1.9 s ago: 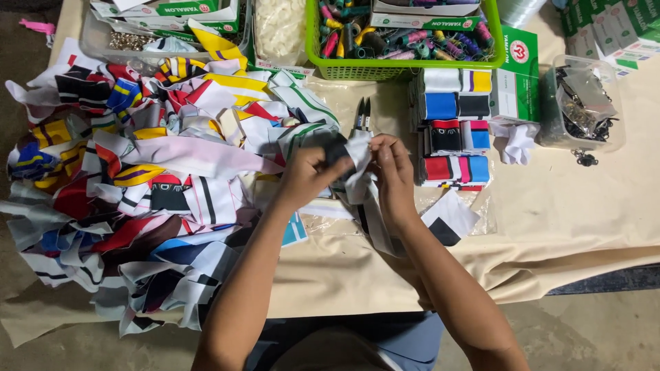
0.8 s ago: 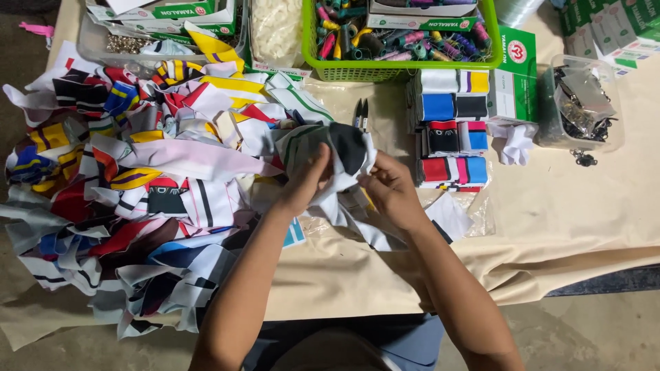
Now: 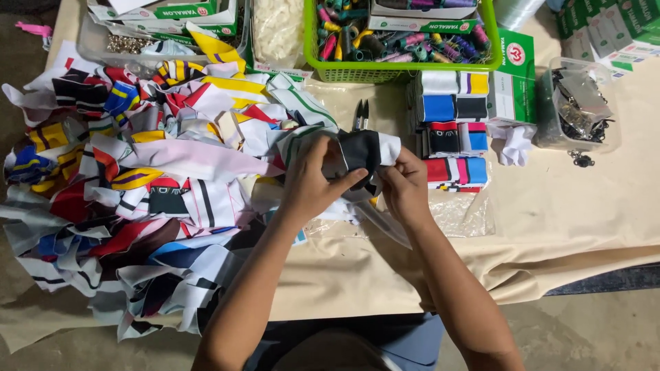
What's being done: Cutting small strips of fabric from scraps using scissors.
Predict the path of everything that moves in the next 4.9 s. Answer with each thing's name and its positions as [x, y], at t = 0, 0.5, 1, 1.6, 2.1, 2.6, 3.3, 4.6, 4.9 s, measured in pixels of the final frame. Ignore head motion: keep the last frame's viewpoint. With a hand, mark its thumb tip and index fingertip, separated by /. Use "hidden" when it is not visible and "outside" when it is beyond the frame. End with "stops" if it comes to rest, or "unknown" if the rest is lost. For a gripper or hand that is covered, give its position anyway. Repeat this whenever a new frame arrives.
black and white fabric strip: [365, 155] [325, 158] [351, 153] [364, 138] [399, 64] [351, 61] [365, 117] [326, 147] [317, 143]
left hand: [365, 168]/[340, 154] [304, 133]/[313, 133] [343, 168]/[335, 143] [344, 135]/[341, 115] [385, 54]/outside outside [381, 94]/[321, 103] [298, 113]/[294, 129] [266, 115]/[262, 123]
right hand: [381, 171]/[376, 149] [341, 190]/[335, 177] [358, 169]/[350, 164] [395, 130]/[374, 116] unknown

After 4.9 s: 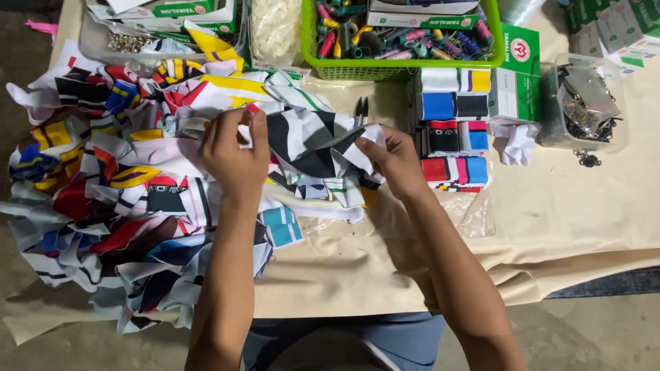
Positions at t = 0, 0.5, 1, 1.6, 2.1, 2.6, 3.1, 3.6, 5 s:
black and white fabric strip: [315, 144] [313, 147] [326, 151] [305, 155] [303, 152] [311, 154] [327, 153] [353, 155] [331, 172]
small black thread snips: [361, 111] [361, 111] [361, 111] [359, 114] [362, 96] [363, 156] [361, 175] [425, 144] [363, 166]
left hand: [262, 116]/[259, 124] [355, 181]/[352, 164] [341, 156]/[331, 174] [304, 123]/[308, 130] [312, 127]/[304, 128] [322, 140]/[315, 141] [327, 152]/[335, 151] [348, 176]/[340, 178] [322, 137]/[323, 132]
right hand: [355, 147]/[356, 153] [339, 189]/[340, 191] [362, 141]/[355, 145] [360, 132]/[374, 133] [364, 109]/[371, 109] [374, 148]/[364, 176] [337, 181]/[350, 178] [395, 132]/[396, 134] [345, 169]/[352, 144]

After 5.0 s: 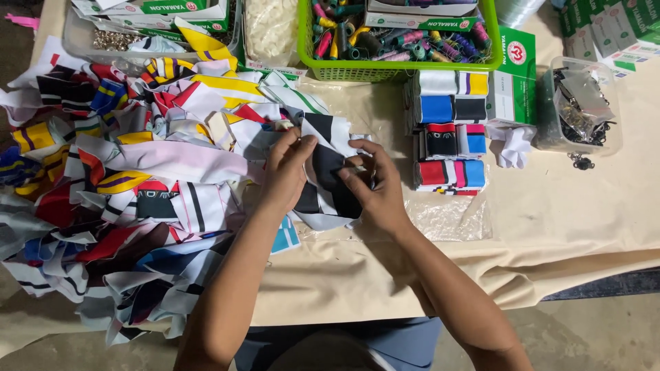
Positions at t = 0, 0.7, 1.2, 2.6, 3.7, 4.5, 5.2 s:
left hand: [319, 137]/[319, 131] [340, 159]/[330, 151] [332, 153]/[307, 101] [321, 153]/[324, 134] [337, 170]/[339, 134] stops
right hand: [343, 170]/[349, 145] [375, 148]/[358, 159] [372, 149]/[348, 177] [358, 159]/[360, 187] [352, 166]/[357, 195] stops

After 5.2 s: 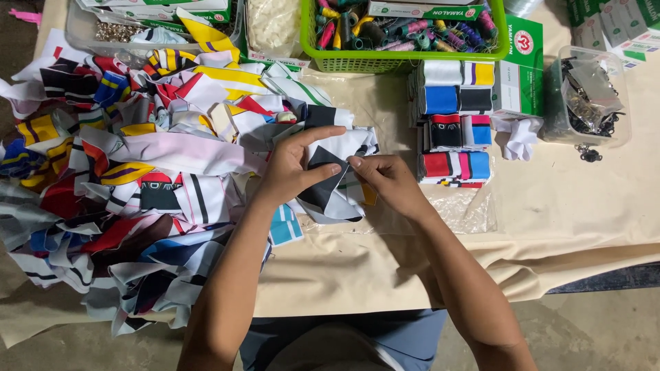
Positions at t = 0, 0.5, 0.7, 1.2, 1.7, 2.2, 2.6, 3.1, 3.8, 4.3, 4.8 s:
left hand: [338, 168]/[341, 128] [341, 170]/[345, 132] [341, 170]/[344, 131] [343, 174]/[348, 134] [344, 174]/[349, 134] [343, 174]/[347, 132] [347, 177]/[354, 136] [348, 177]/[353, 133] [347, 182]/[354, 140] stops

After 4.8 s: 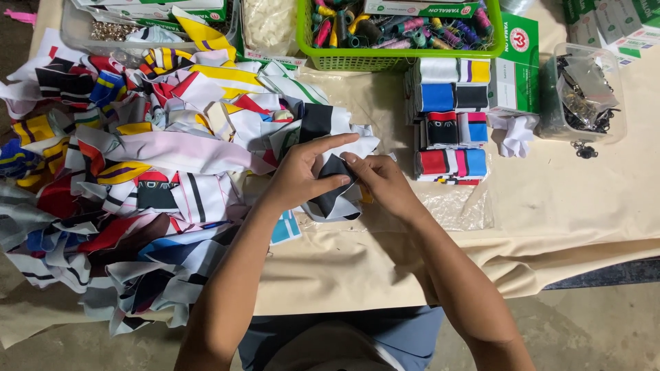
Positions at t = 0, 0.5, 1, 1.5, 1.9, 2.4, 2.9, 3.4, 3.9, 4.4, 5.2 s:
black and white fabric strip: [335, 177] [338, 178] [337, 178] [340, 178] [339, 178] [335, 176] [339, 172] [333, 157] [330, 146] [337, 143] [324, 149]
small black thread snips: [346, 163] hidden hidden hidden hidden [353, 163] [380, 146] [408, 134] [421, 140] [417, 137] [356, 160]
left hand: [348, 182]/[357, 137] [352, 188]/[363, 142] [351, 185]/[363, 139] [353, 192]/[365, 145] [352, 192]/[365, 144] [348, 187]/[358, 135] [356, 191]/[348, 110] [370, 192]/[364, 195] [351, 151]/[352, 153] [336, 140]/[358, 144] [342, 142]/[342, 170]
right hand: [350, 153]/[356, 188] [351, 153]/[358, 188] [349, 156]/[357, 188] [350, 157]/[357, 188] [351, 155]/[356, 185] [358, 147]/[359, 181] [359, 152]/[365, 164] [383, 134]/[384, 146] [395, 139]/[390, 142] [392, 143]/[384, 150] [334, 168]/[343, 145]

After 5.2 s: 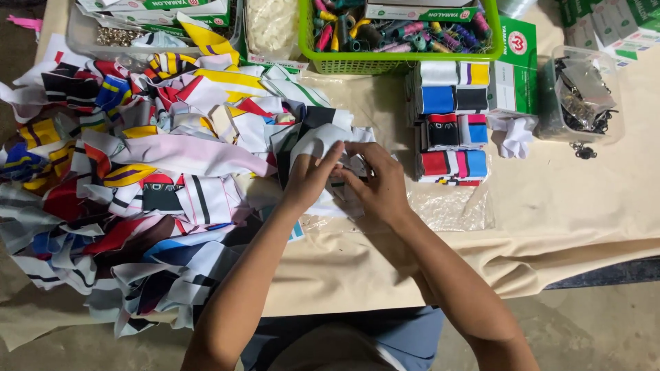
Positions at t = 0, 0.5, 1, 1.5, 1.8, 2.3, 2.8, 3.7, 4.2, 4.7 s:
black and white fabric strip: [325, 153] [337, 165] [362, 159] [335, 161] [336, 149] [319, 138] [314, 134] [321, 137] stops
small black thread snips: [356, 163] [375, 160] [410, 156] [376, 162] [383, 157] [381, 155] [347, 163] stops
left hand: [342, 146]/[342, 174] [337, 137]/[338, 173] [342, 165]/[361, 175] [342, 155]/[356, 166] [340, 149]/[337, 173] [338, 141]/[335, 140] [328, 141]/[323, 136] [340, 140]/[333, 143] [344, 144]/[336, 147] [343, 146]/[338, 148]
right hand: [335, 171]/[344, 149] [353, 174]/[354, 180] [397, 157]/[384, 155] [353, 173]/[362, 183] [353, 175]/[356, 151] [387, 139]/[357, 151] [354, 159]/[344, 183] [359, 154]/[344, 178] [357, 155]/[347, 181] [355, 155]/[349, 181]

